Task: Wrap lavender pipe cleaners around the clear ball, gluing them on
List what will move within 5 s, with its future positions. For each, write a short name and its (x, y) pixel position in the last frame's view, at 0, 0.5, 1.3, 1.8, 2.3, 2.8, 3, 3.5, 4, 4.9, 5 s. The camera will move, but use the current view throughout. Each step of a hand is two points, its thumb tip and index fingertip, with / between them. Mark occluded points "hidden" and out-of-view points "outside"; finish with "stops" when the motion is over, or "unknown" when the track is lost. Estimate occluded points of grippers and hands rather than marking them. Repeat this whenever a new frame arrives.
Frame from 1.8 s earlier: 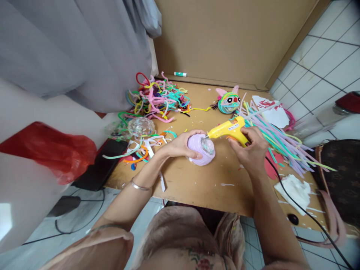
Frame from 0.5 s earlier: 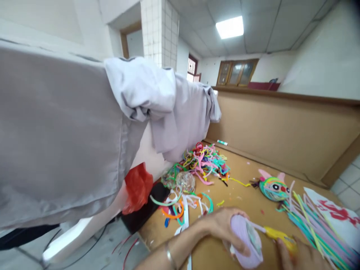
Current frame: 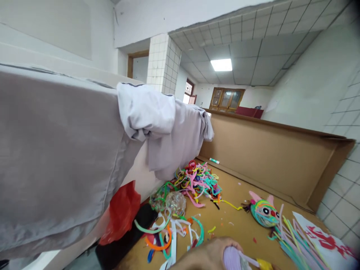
clear ball wrapped in lavender pipe cleaners: (235, 260) outside outside outside outside outside outside outside stops

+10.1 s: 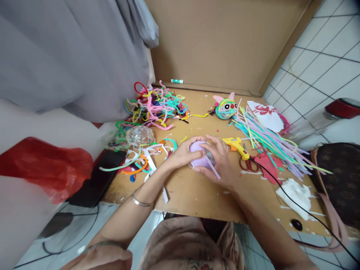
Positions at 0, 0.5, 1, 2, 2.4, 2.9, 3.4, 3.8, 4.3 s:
right hand: (195, 167)/(198, 145) (194, 170)/(199, 144) (195, 169)/(200, 143) (195, 168)/(199, 146) (195, 168)/(200, 145) (200, 164)/(205, 149) (207, 162)/(209, 159) (213, 162)/(210, 160) (215, 155)/(208, 159)

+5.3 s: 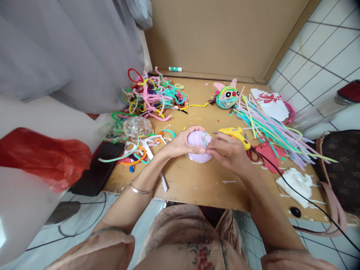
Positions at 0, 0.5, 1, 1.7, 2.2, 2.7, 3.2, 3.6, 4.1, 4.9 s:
right hand: (207, 150)/(207, 151) (207, 148)/(207, 151) (206, 151)/(206, 150) (206, 150)/(205, 152) (202, 156)/(201, 137) (201, 156)/(200, 141) (201, 154)/(201, 141) (202, 152)/(202, 138) (207, 149)/(208, 138) (209, 143)/(208, 147)

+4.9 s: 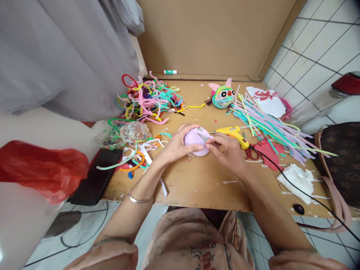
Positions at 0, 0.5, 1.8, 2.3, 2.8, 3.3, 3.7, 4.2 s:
yellow hot glue gun: (233, 133) (233, 133) (231, 139) (242, 122) (227, 128) stops
left hand: (205, 148)/(201, 128) (206, 149)/(198, 129) (198, 146)/(195, 127) (198, 148)/(195, 128) (199, 149)/(196, 127) stops
right hand: (207, 144)/(206, 148) (206, 146)/(200, 149) (233, 137)/(240, 137) (238, 132)/(247, 127) (225, 137)/(233, 133) (223, 137)/(232, 136) (225, 137)/(236, 138) (227, 137)/(237, 139)

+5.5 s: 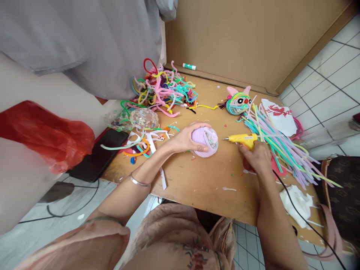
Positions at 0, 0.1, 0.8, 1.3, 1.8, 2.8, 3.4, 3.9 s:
left hand: (209, 151)/(210, 128) (209, 151)/(210, 128) (210, 152)/(210, 128) (210, 153)/(210, 128) (210, 151)/(211, 129) (209, 145)/(210, 130) stops
right hand: (240, 144)/(247, 146) (239, 146)/(248, 146) (220, 152)/(209, 146) (219, 152)/(208, 146) (218, 151)/(209, 146) (219, 152)/(210, 151) stops

